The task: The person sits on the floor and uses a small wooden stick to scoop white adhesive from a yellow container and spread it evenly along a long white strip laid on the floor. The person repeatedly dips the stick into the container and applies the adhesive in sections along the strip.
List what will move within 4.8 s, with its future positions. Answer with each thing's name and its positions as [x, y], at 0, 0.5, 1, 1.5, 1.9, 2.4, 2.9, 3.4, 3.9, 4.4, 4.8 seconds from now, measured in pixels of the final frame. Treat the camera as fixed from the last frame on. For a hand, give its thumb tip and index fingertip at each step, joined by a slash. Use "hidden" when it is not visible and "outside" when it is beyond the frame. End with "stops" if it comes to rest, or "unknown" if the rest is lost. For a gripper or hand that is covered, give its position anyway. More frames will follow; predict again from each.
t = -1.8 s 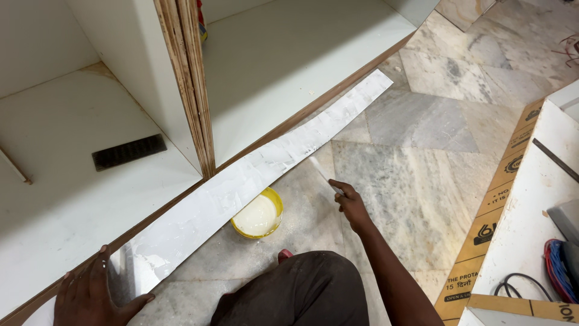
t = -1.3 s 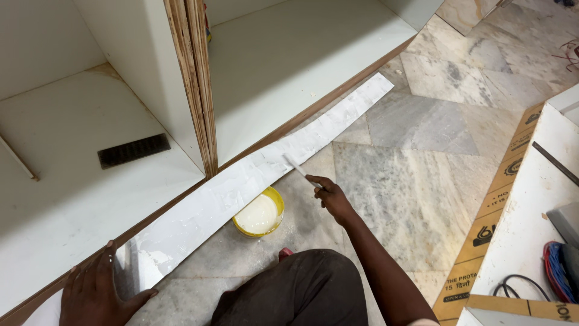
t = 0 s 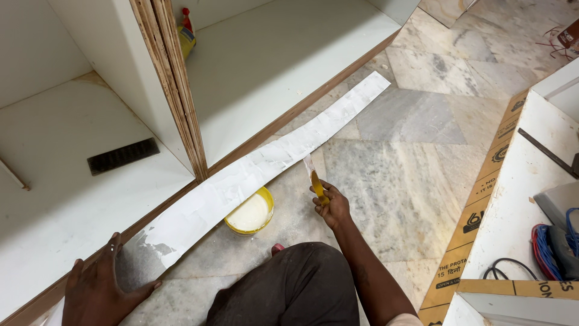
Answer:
wooden glue spreader stick: [315, 179] [313, 170] [303, 188] [287, 215] [234, 257] [225, 232] [224, 224] [226, 222] [228, 218] [223, 217] [273, 234]
long white laminate strip: [242, 179] [240, 180] [237, 182] [242, 184] [241, 190] [230, 202] [204, 222] [198, 227] [199, 223] [191, 223] [199, 220]
glossy white backing film: [53, 317] [53, 317] [47, 325] [84, 318] outside outside outside outside stops
left hand: [156, 284]/[110, 236] [157, 285]/[108, 237] [160, 282]/[111, 232] [210, 244]/[166, 194] [221, 248]/[181, 199] [175, 297]/[136, 245] outside/[43, 324] outside outside outside/[61, 300] outside/[52, 305]
right hand: [327, 191]/[318, 182] [324, 194]/[319, 179] [335, 218]/[327, 206] [302, 240]/[283, 229] [226, 279]/[215, 279] [204, 266]/[207, 258] [202, 258]/[207, 253] [202, 256]/[209, 250] [205, 252]/[211, 245] [197, 250]/[205, 243] [265, 255]/[270, 238]

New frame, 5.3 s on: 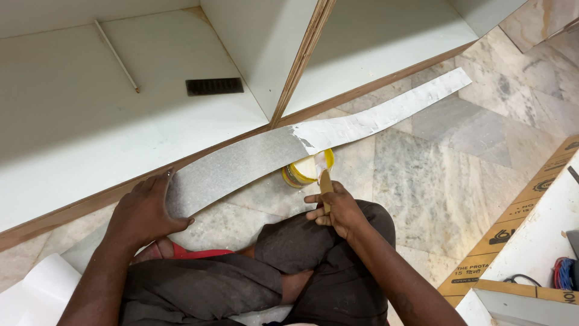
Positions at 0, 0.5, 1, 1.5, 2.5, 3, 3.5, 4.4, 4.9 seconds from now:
wooden glue spreader stick: [325, 184] [343, 166] [327, 165] [339, 175] [343, 168] [307, 160] [222, 191] [341, 159] [320, 167]
left hand: [190, 227]/[167, 172] [193, 222]/[163, 166] [195, 224]/[163, 169] [195, 223]/[167, 170] [195, 224]/[165, 173] [198, 226]/[168, 159] [205, 226]/[171, 155] [202, 228]/[168, 159] [207, 229]/[172, 160]
right hand: [325, 196]/[326, 183] [361, 171]/[362, 169] [337, 164]/[337, 167] [356, 180]/[349, 177] [362, 170]/[352, 178] [331, 160]/[321, 167] [244, 208]/[233, 192] [361, 161]/[362, 158] [333, 163]/[334, 164]

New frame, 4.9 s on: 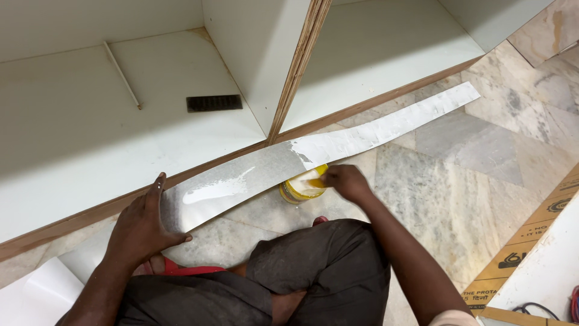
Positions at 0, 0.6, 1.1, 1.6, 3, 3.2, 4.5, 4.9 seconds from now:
wooden glue spreader stick: [314, 183] [330, 192] [342, 182] [338, 185] [274, 187] [290, 189] [339, 187] [343, 181]
right hand: [327, 178]/[329, 180] [354, 198]/[344, 199] [359, 198]/[360, 181] [357, 189]/[349, 196] [294, 193]/[293, 202] [310, 192]/[309, 202] [360, 193]/[351, 199] [360, 196]/[360, 180]

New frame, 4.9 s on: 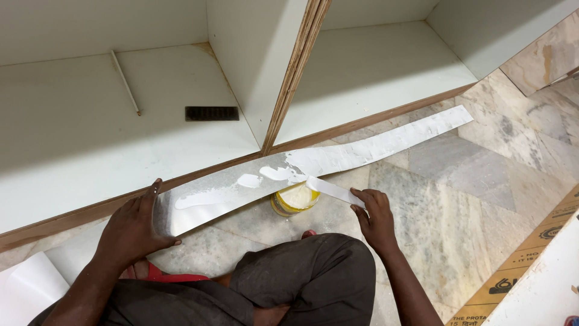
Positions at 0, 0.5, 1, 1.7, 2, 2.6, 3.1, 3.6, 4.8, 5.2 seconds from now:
wooden glue spreader stick: [335, 191] [338, 186] [313, 180] [240, 215] [203, 228] [285, 189] [271, 213] [303, 197] [300, 166] [282, 188]
long white laminate strip: [283, 169] [282, 169] [282, 172] [269, 177] [266, 181] [267, 175] [276, 173] stops
right hand: [351, 206]/[352, 190] [360, 195]/[348, 198] [334, 188]/[324, 188] [239, 251]/[241, 226] [227, 249]/[223, 236] [296, 211]/[296, 198] [289, 234]/[291, 225] [313, 198]/[313, 196] [318, 184]/[315, 169] [290, 218]/[291, 205]

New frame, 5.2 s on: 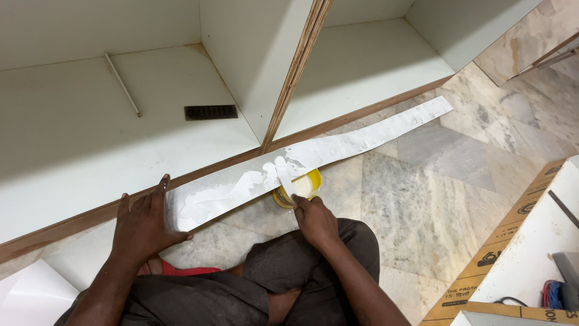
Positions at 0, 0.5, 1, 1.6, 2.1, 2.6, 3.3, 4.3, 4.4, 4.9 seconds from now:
wooden glue spreader stick: [286, 180] [265, 206] [286, 209] [322, 193] [323, 172] [328, 183] [288, 172] [281, 158] [290, 155] [296, 162]
right hand: [295, 208]/[294, 196] [289, 219]/[277, 214] [310, 217]/[299, 214] [330, 205]/[327, 197] [341, 174]/[334, 170] [356, 186]/[342, 178] [311, 196]/[302, 181] [312, 181]/[298, 165] [321, 182]/[307, 163] [317, 211]/[310, 189]

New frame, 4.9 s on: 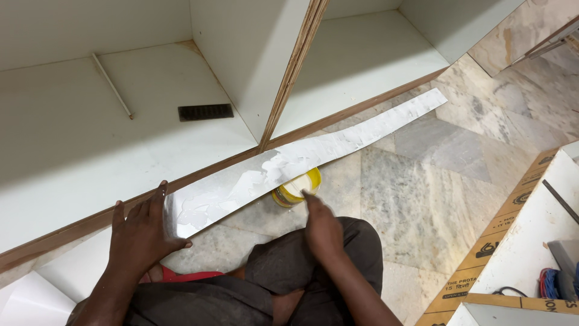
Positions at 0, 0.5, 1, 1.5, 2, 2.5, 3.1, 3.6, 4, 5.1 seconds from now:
wooden glue spreader stick: [292, 164] [298, 171] [290, 163] [256, 168] [272, 171] [270, 183] [259, 161] [269, 171] [275, 185] [281, 181]
right hand: [316, 213]/[307, 190] [318, 205]/[310, 181] [315, 190]/[303, 170] [287, 195]/[276, 177] [295, 201]/[286, 183] [283, 220]/[280, 200] [281, 166]/[273, 159] [291, 197]/[285, 180] [283, 224]/[280, 200] [301, 210]/[296, 188]

